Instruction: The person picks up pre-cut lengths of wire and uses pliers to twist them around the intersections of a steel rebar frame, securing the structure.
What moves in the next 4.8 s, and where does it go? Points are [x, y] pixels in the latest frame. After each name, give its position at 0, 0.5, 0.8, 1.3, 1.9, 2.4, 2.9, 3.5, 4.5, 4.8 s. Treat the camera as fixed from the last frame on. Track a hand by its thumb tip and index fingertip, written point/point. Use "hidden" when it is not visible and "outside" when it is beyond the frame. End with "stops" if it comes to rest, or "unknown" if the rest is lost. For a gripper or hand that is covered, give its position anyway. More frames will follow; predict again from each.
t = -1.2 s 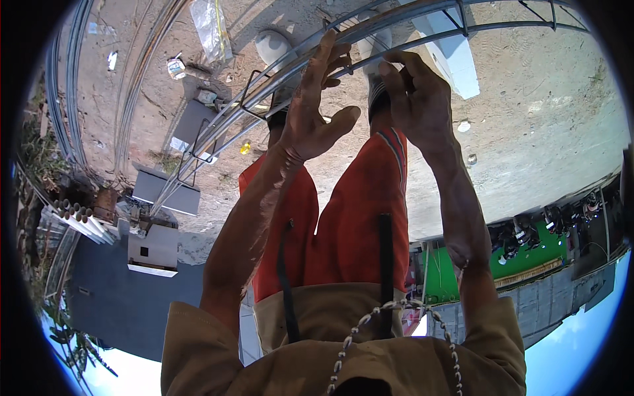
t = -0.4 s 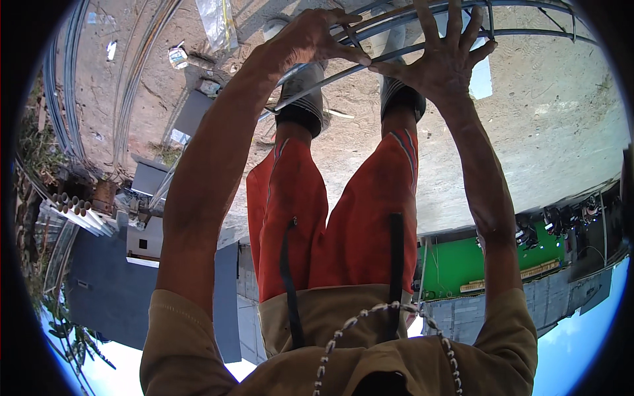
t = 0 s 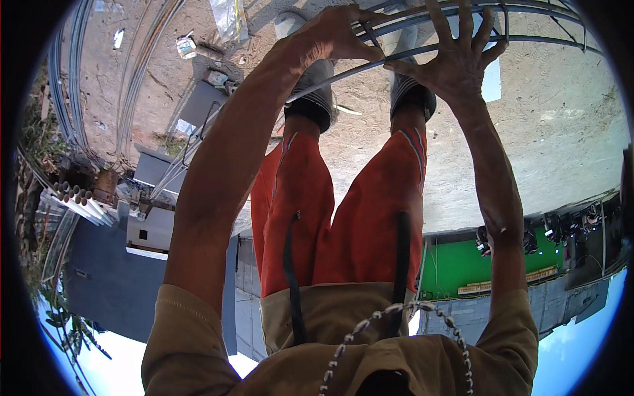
thin tie wire: hidden hidden hidden [365, 139] [382, 160] [396, 157] [391, 170] [389, 52] [375, 58] [388, 62]
left hand: [376, 58]/[379, 17] [375, 62]/[376, 24] [376, 63]/[376, 20] [309, 40]/[354, 58] [354, 128]/[365, 128] [376, 155]/[381, 132] [361, 178]/[360, 175] [373, 84]/[354, 54] [389, 61]/[379, 57] [384, 58]/[377, 61]
right hand: [392, 64]/outside [390, 63]/outside [386, 62]/outside [379, 135]/[407, 82] [408, 189]/[403, 185] [426, 166]/[420, 155] [434, 175]/[422, 163] [436, 43]/[421, 33] [415, 67]/[403, 53] [397, 95]/[395, 75]

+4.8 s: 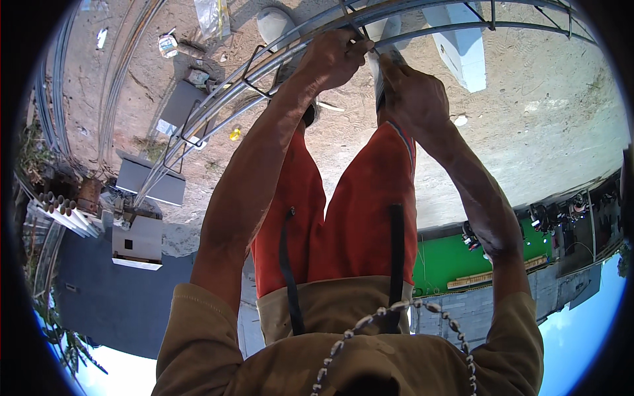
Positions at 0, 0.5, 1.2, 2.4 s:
thin tie wire: [374, 50] [368, 62] [362, 57] [351, 93]
right hand: [385, 83]/[382, 63] [347, 70]/[372, 50] [367, 66]/[373, 58] [363, 50]/[353, 58]

